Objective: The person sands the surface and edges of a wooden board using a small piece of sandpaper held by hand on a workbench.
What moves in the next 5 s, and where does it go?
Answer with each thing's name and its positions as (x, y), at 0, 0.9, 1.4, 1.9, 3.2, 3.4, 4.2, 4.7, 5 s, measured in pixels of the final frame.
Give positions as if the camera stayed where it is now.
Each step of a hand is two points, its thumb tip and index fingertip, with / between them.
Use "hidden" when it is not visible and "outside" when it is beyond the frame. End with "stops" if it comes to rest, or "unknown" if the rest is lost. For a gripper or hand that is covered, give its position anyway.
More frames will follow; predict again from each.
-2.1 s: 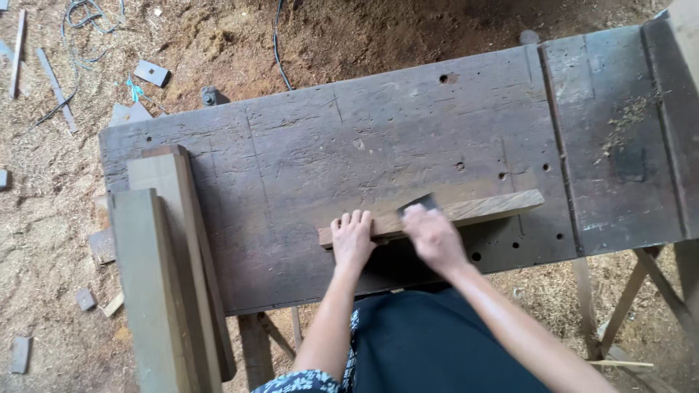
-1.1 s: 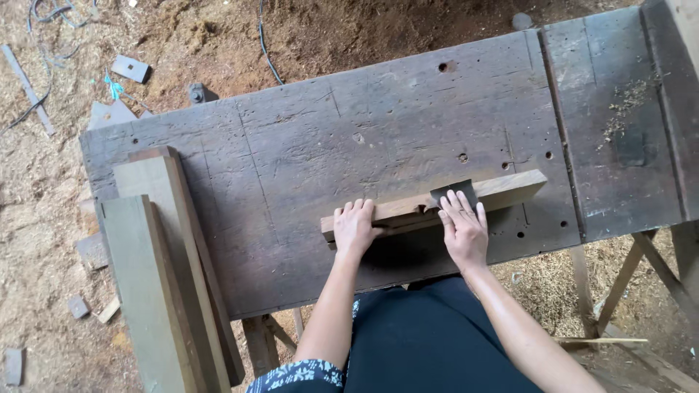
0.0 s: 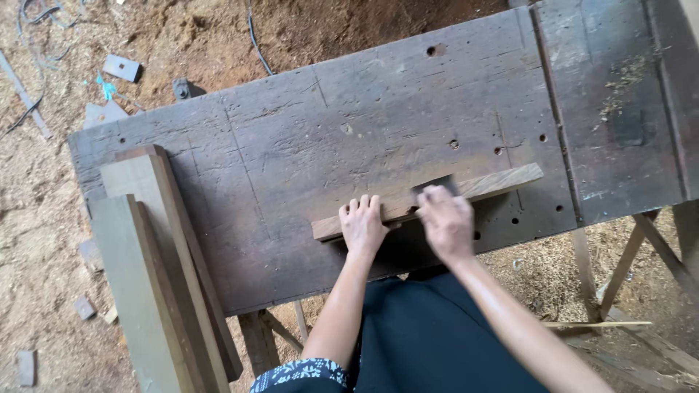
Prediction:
small dark piece of sandpaper: (436, 191) (435, 189) (419, 200) (429, 187) (430, 202) (446, 190) (442, 182) (422, 206) (428, 198)
left hand: (382, 225)/(376, 205) (393, 227)/(377, 210) (393, 222)/(379, 204) (392, 225)/(376, 207) (391, 227)/(379, 203) (393, 229)/(380, 203) (398, 230)/(382, 208) (386, 223)/(381, 205) (390, 222)/(381, 204)
right hand: (419, 211)/(420, 198) (423, 200)/(422, 191) (411, 224)/(405, 216) (427, 211)/(418, 202) (429, 225)/(421, 213) (437, 209)/(431, 198) (435, 202)/(427, 192) (419, 234)/(410, 220) (420, 222)/(412, 209)

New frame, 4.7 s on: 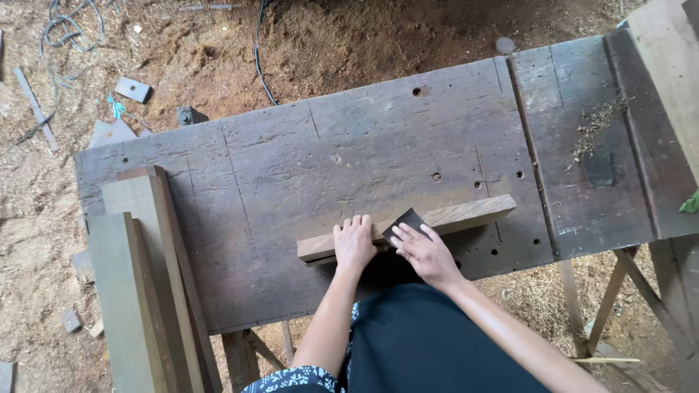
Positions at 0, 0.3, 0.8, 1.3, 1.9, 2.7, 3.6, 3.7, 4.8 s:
small dark piece of sandpaper: (405, 227) (411, 220) (437, 208) (406, 223) (409, 224) (426, 209) (413, 225) (438, 208) (431, 209)
right hand: (401, 254)/(393, 240) (402, 243)/(395, 230) (426, 225)/(425, 212) (403, 245)/(394, 233) (401, 248)/(395, 233) (416, 225)/(411, 214) (408, 249)/(399, 236) (426, 222)/(422, 213) (422, 231)/(418, 227)

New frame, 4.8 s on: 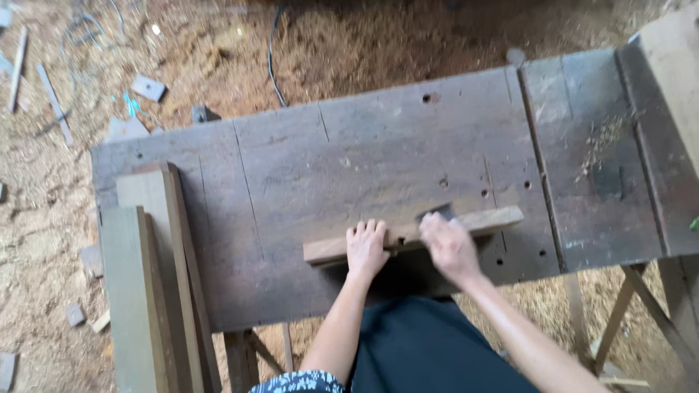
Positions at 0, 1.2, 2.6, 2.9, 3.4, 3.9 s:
small dark piece of sandpaper: (436, 216) (433, 217) (452, 209) (448, 214) (423, 230) (435, 219)
left hand: (385, 250)/(383, 228) (386, 248)/(386, 229) (403, 250)/(393, 228) stops
right hand: (427, 237)/(423, 233) (422, 232)/(418, 224) (440, 222)/(435, 213) (437, 228)/(432, 220) (419, 254)/(411, 243) (431, 241)/(422, 238)

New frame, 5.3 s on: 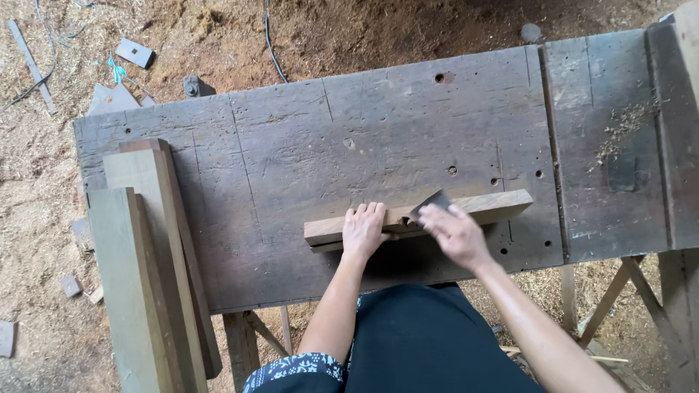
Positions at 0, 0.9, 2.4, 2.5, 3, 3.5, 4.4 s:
small dark piece of sandpaper: (433, 207) (428, 223) (422, 222) (445, 204) (426, 224) (426, 221) (422, 226)
right hand: (428, 226)/(423, 217) (422, 249)/(413, 236) (421, 250)/(411, 236) (438, 223)/(431, 212) (425, 252)/(416, 239) (426, 246)/(417, 242) (420, 254)/(411, 241)

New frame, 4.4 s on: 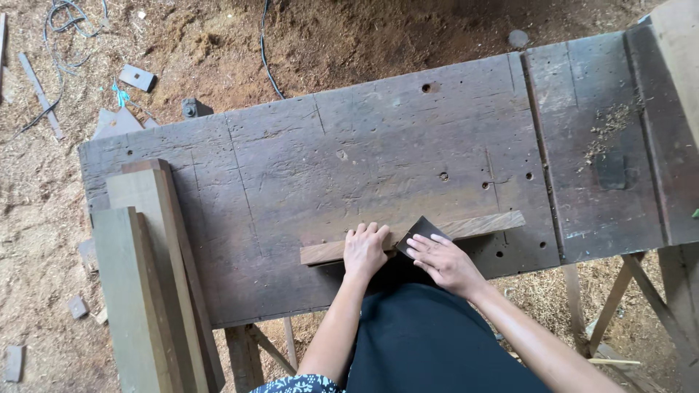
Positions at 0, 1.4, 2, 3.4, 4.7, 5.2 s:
small dark piece of sandpaper: (419, 236) (419, 231) (418, 232) (414, 233) (425, 220) (421, 218)
left hand: (382, 244)/(385, 232) (393, 249)/(387, 234) (390, 247)/(388, 232) (394, 250)/(384, 233) stops
right hand: (419, 263)/(409, 251) (418, 259)/(408, 246) (417, 257)/(408, 246) (413, 261)/(405, 249) (422, 245)/(415, 234) (416, 237)/(412, 232)

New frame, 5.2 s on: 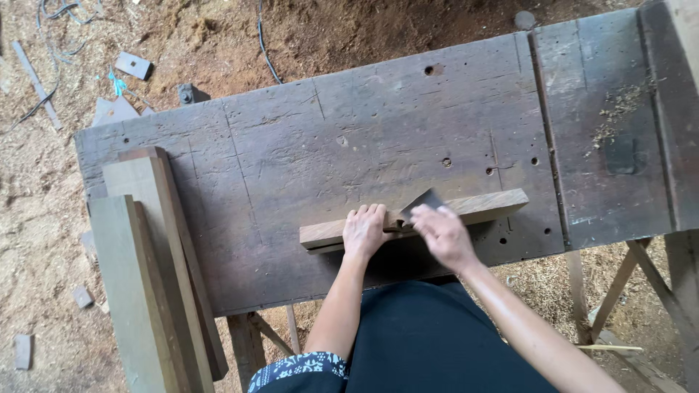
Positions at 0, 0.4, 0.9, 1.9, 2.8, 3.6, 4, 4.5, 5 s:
small dark piece of sandpaper: (423, 206) (427, 208) (434, 202) (430, 216) (442, 202) (430, 203) (421, 212) (453, 199) (424, 216)
left hand: (396, 234)/(382, 216) (396, 235)/(382, 217) (397, 236)/(383, 215) (399, 238)/(382, 218) (398, 238)/(383, 218) (402, 236)/(386, 217) (393, 229)/(390, 213) (399, 236)/(389, 214) (403, 235)/(396, 205)
right hand: (417, 226)/(413, 221) (425, 227)/(419, 229) (428, 220)/(424, 221) (426, 240)/(421, 234) (429, 218)/(426, 211) (420, 220)/(419, 211) (412, 231)/(412, 219) (444, 213)/(441, 202) (423, 246)/(416, 231)

